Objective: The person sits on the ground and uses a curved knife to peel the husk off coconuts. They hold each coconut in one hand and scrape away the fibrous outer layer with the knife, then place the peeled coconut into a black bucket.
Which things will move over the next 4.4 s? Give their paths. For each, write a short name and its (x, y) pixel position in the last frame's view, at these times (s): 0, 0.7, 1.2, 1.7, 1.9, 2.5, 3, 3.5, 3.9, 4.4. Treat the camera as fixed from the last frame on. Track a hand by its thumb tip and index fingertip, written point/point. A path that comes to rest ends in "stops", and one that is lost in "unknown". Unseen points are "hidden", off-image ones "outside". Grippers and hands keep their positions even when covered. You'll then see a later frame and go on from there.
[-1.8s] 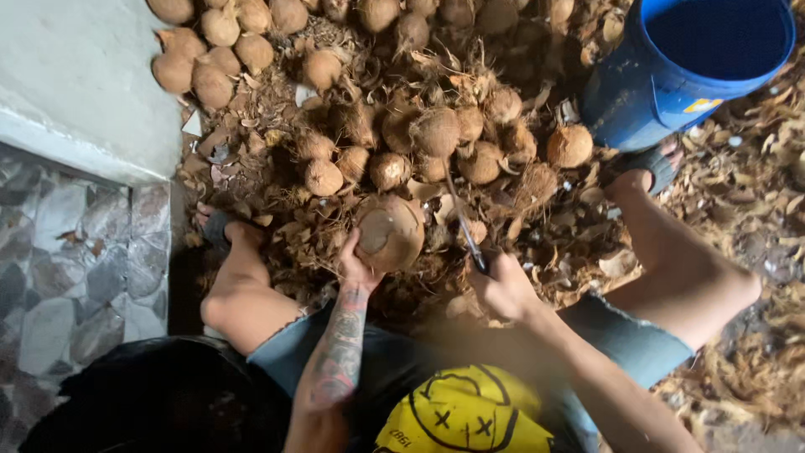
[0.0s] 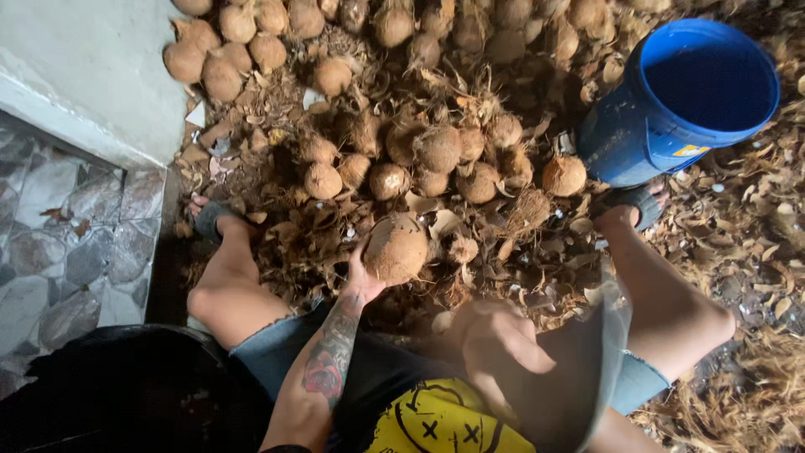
brown coconut: (395, 249) (385, 250) (385, 248) (377, 260) (383, 259) (383, 240) (374, 231) (375, 243) (390, 241) (368, 235)
curved knife: (604, 352) (608, 278) (456, 262) (455, 269) (517, 252) (415, 276) (425, 272) (692, 367) (427, 272) (403, 267)
left hand: (368, 237)/(395, 238) (352, 240)/(376, 238) (341, 235)/(382, 226) (360, 253)/(355, 236) (344, 243)/(375, 232) (345, 235)/(371, 232) (388, 266)/(355, 216) (346, 233)/(369, 231) (361, 228)/(379, 229) (366, 231)/(391, 221)
right hand: (500, 375)/(495, 373) (473, 333)/(473, 330) (450, 322)/(457, 326) (448, 325)/(450, 315) (461, 324)/(469, 326) (446, 331)/(442, 324) (441, 328)/(446, 328) (492, 299)/(499, 301) (426, 326)/(439, 357) (431, 335)/(438, 319)

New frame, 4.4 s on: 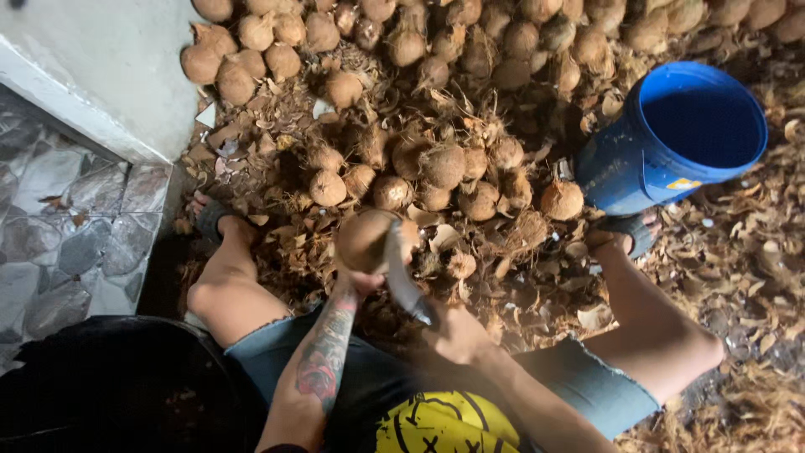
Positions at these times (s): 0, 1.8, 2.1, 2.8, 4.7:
brown coconut: (372, 242) (383, 254) (390, 255) (371, 241) (390, 221)
curved knife: (402, 277) (663, 418) (444, 282) (463, 247) (533, 244)
left hand: (370, 238)/(395, 229) (354, 238)/(379, 244) (360, 241)/(377, 260) (324, 249)/(355, 234) (353, 212)/(370, 211)
right hand: (426, 346)/(434, 331) (508, 391)/(507, 378) (458, 341)/(463, 350) (454, 322)/(458, 329) (482, 311)/(476, 311)

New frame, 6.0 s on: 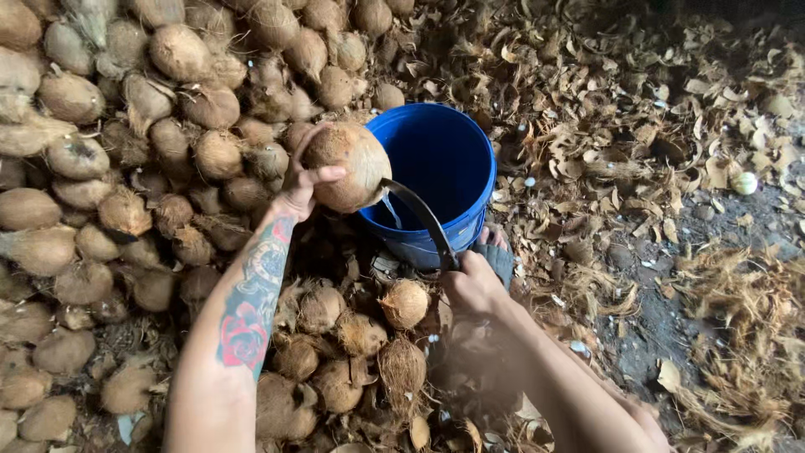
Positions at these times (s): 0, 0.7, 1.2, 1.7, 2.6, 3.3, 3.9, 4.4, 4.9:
brown coconut: (348, 166) (344, 190) (351, 185) (357, 188) (358, 187) (358, 188) (361, 190) (364, 189) (356, 186)
curved knife: (425, 216) (414, 242) (411, 237) (418, 239) (415, 242) (429, 239) (437, 240) stops
left hand: (353, 170)/(332, 119) (350, 194)/(318, 151) (367, 187)/(332, 145) (374, 191)/(339, 145) (373, 195)/(336, 144) (385, 196)/(347, 141) (385, 196)/(349, 143) (383, 201)/(347, 148) (372, 204)/(337, 153)
right hand: (445, 294)/(449, 296) (446, 299)/(453, 297) (434, 302)/(440, 298) (436, 301)/(444, 295) (438, 302)/(444, 299) (443, 303)/(450, 291) (447, 310)/(451, 305) (451, 308)/(459, 307) (454, 302)/(463, 306)

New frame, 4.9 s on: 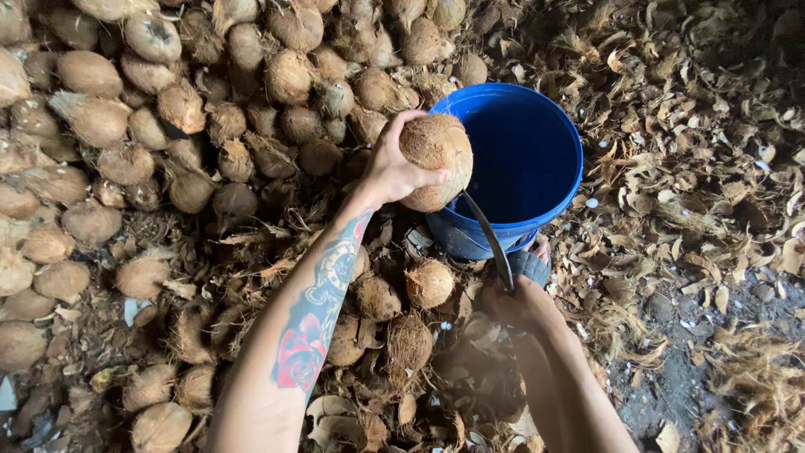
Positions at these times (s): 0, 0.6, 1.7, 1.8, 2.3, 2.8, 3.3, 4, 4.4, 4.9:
brown coconut: (435, 161) (441, 162) (441, 161) (441, 162) (442, 163) (442, 162) (443, 162) (443, 163) (443, 162) (456, 163)
left hand: (446, 184)/(426, 121) (453, 182)/(435, 119) (452, 182)/(438, 119) (451, 181)/(438, 118) (454, 184)/(438, 121) (452, 184)/(437, 121) (454, 186)/(440, 122) (454, 185)/(440, 122) (454, 185)/(441, 120) (465, 188)/(459, 122)
right hand: (490, 307)/(495, 313) (487, 306)/(492, 321) (484, 320)/(492, 320) (483, 320)/(491, 320) (479, 318)/(488, 318) (479, 318)/(488, 317) (477, 317)/(486, 318) (473, 316)/(483, 317) (471, 316)/(481, 316) (474, 322)/(484, 323)

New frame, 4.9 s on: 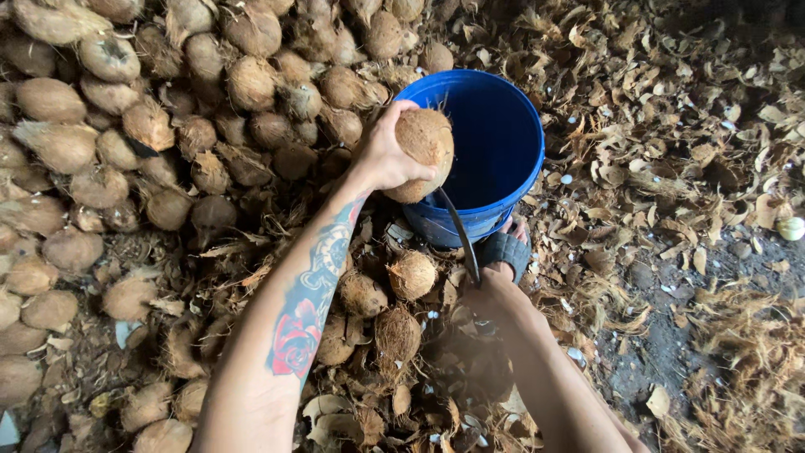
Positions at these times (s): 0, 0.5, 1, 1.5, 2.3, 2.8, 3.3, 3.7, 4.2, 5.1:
brown coconut: (419, 155) (426, 156) (425, 156) (426, 156) (407, 165) (227, 385) outside outside outside outside
curved knife: (462, 233) (459, 237) (459, 238) (459, 238) (450, 233) (418, 315) outside outside outside outside
left hand: (430, 179)/(417, 114) (437, 189)/(428, 115) (435, 191)/(425, 116) (434, 190)/(425, 115) (421, 191)/(393, 121) (173, 392)/(218, 370) outside outside outside outside
right hand: (459, 310)/(471, 309) (456, 309)/(468, 308) (452, 307)/(466, 307) (452, 311)/(466, 309) (442, 307)/(459, 310) (423, 373)/(430, 363) outside outside outside outside

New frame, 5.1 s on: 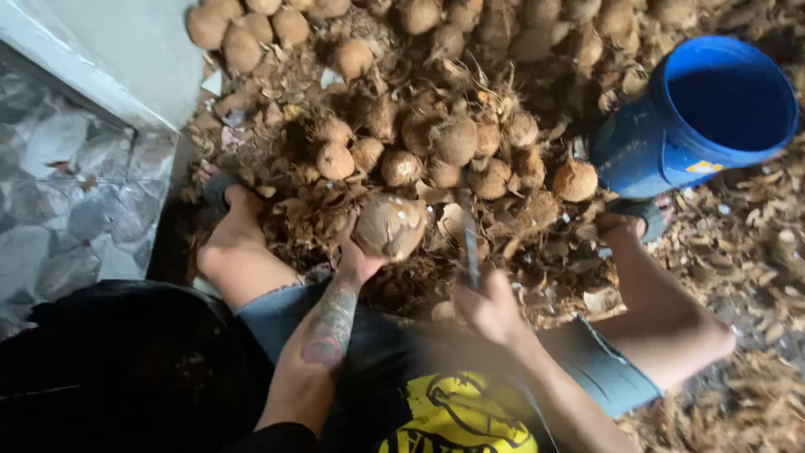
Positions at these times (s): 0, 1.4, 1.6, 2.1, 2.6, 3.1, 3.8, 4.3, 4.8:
curved knife: (469, 243) (486, 228) (573, 320) (503, 248) (473, 240) (451, 263) (445, 251) (442, 243) (574, 314)
right hand: (456, 300)/(457, 311) (460, 292)/(462, 298) (462, 312)/(460, 295) (478, 291)/(485, 290) (463, 285)/(474, 306) (445, 304)/(447, 293) (447, 300)/(452, 291) (446, 298)/(451, 294) (471, 304)/(465, 295)

